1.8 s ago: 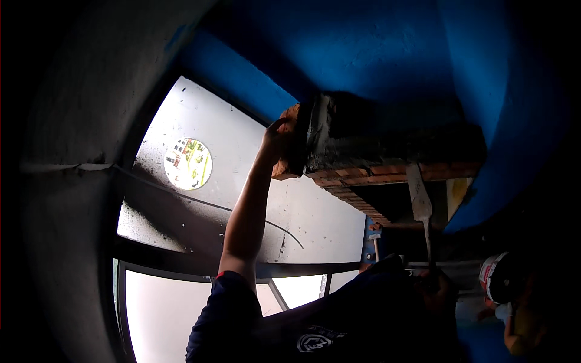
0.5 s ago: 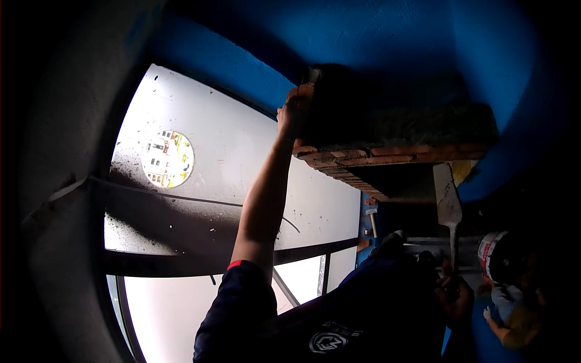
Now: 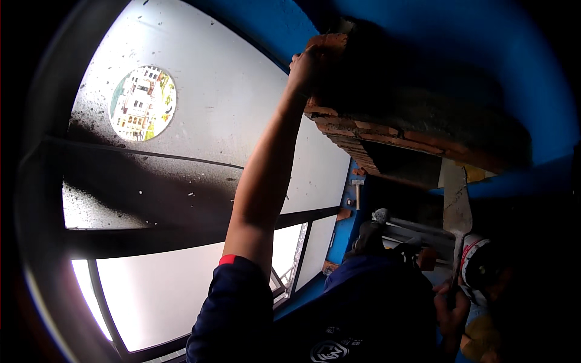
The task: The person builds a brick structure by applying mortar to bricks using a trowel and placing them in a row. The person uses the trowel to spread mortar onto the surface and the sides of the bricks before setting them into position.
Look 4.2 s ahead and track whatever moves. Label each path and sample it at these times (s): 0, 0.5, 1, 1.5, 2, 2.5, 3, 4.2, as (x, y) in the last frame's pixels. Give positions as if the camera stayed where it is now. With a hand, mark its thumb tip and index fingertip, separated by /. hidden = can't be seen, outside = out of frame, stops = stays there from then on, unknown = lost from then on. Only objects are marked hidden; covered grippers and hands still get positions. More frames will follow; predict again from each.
metal brick trowel: (458, 231) (513, 114) (329, 29) (336, 40) (334, 46) (323, 42) (324, 49) (282, 118)
left hand: (333, 57)/(325, 47) (329, 155)/(304, 140) (355, 111)/(300, 87) (354, 111)/(302, 87) (355, 111)/(302, 87) (355, 110)/(303, 88) (352, 110)/(297, 89) (282, 137)/(296, 135)
right hand: (445, 295)/(443, 293) (483, 243)/(474, 221) (374, 87)/(373, 62) (374, 80)/(373, 64) (374, 86)/(372, 71) (360, 73)/(359, 60) (362, 86)/(361, 72) (372, 236)/(379, 225)

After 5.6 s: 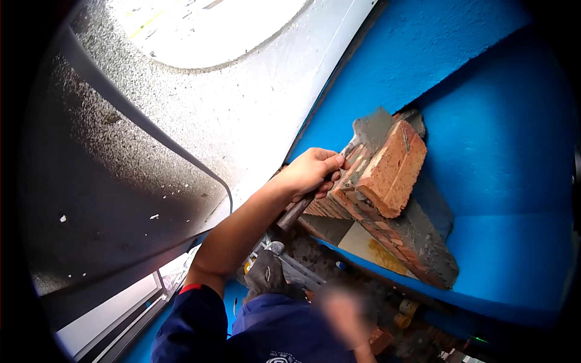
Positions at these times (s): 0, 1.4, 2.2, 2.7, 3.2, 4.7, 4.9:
metal brick trowel: (350, 151) (340, 158) (308, 192) (323, 200) (387, 264) (337, 229) (344, 232)
left hand: (343, 157)/(347, 170) (325, 170)/(328, 181) (289, 209)/(290, 220) (311, 219)/(314, 231) (379, 301)/(380, 290) (377, 171)/(407, 152) (376, 171)/(405, 151)
right hand: (330, 305)/(333, 296) (334, 305)/(337, 299) (339, 308)/(341, 300) (339, 309)/(341, 300) (349, 308)/(360, 295) (355, 263)/(358, 258) (362, 263)/(364, 256)

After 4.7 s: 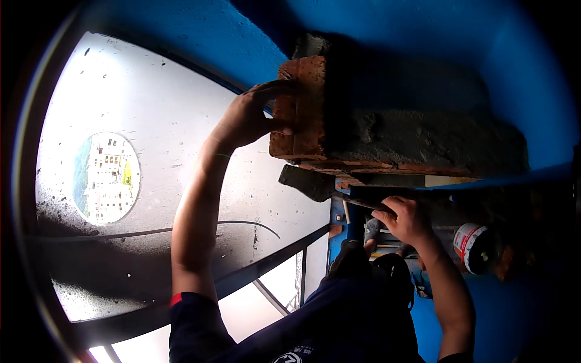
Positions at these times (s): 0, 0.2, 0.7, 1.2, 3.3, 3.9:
metal brick trowel: (333, 193) (341, 192) (381, 202) (441, 170) (390, 324) (383, 300)
red clay brick: hidden hidden hidden hidden (522, 278) (509, 264)
left hand: (291, 129)/(297, 87) (292, 130)/(297, 88) (289, 133)/(296, 91) (291, 129)/(296, 89) (497, 267)/(503, 266) (503, 259)/(511, 267)
right hand: (375, 214)/(384, 204) (381, 210)/(389, 199) (422, 245)/(419, 242) (433, 257)/(418, 274) (378, 321)/(374, 323) (386, 304)/(383, 306)

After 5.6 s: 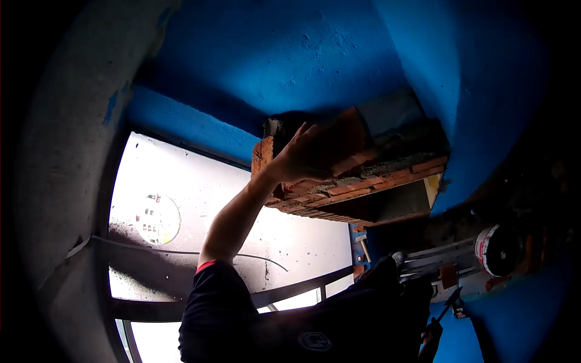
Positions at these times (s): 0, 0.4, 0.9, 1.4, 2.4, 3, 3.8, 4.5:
metal brick trowel: (446, 309) (441, 323) (438, 320) (449, 267) (303, 169) (305, 170) (306, 177) (337, 244)
red clay brick: (332, 145) (316, 158) (318, 163) (313, 160) (298, 172) (299, 173) (293, 167) (316, 162)
left hand: (331, 177)/(333, 126) (322, 185)/(321, 137) (320, 189)/(320, 141) (310, 180)/(310, 138) (288, 179)/(275, 143) (288, 179)/(277, 144) (280, 175)/(275, 148) (297, 176)/(294, 143)
right hand: (432, 325)/(430, 328) (428, 327)/(427, 328) (427, 329)/(428, 326) (429, 308)/(427, 316) (330, 221)/(330, 203) (332, 222)/(329, 200) (331, 236)/(330, 214) (356, 266)/(367, 267)

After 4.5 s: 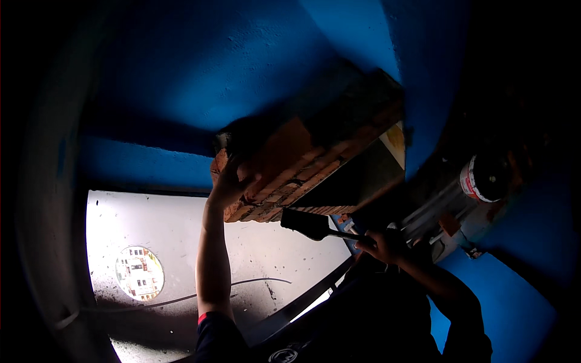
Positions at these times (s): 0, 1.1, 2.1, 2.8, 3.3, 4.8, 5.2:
metal brick trowel: (329, 232) (295, 210) (351, 178) (356, 160) (430, 221) hidden hidden
red clay brick: (274, 154) (268, 155) (262, 156) (266, 156) (275, 162) stops
left hand: (260, 178)/(247, 146) (272, 177)/(259, 153) (266, 183)/(251, 149) (270, 182)/(254, 147) (258, 171)/(250, 141) (516, 144)/(526, 142) (519, 150)/(532, 148)
right hand: (357, 246)/(369, 243) (324, 207)/(338, 201) (381, 173)/(383, 170) (379, 195)/(380, 212) (434, 244)/(434, 260) (436, 271)/(434, 275) (439, 261)/(437, 265)

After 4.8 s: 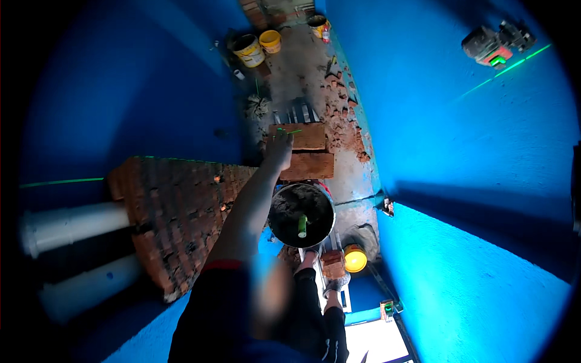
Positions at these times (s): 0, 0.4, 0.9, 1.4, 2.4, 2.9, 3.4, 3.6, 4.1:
metal brick trowel: hidden hidden (368, 345) (413, 314) (384, 305) (393, 316) outside outside outside
red clay brick: (298, 137) (301, 138) (250, 286) outside outside outside outside outside outside
left hand: (284, 157)/(289, 134) (295, 150)/(303, 122) (226, 293)/(242, 281) outside outside outside outside outside outside
right hand: (355, 336)/(354, 344) (350, 327)/(349, 335) (364, 336)/(365, 344) (404, 321)/(408, 327) (384, 316)/(390, 321) (390, 322)/(396, 328) outside outside outside

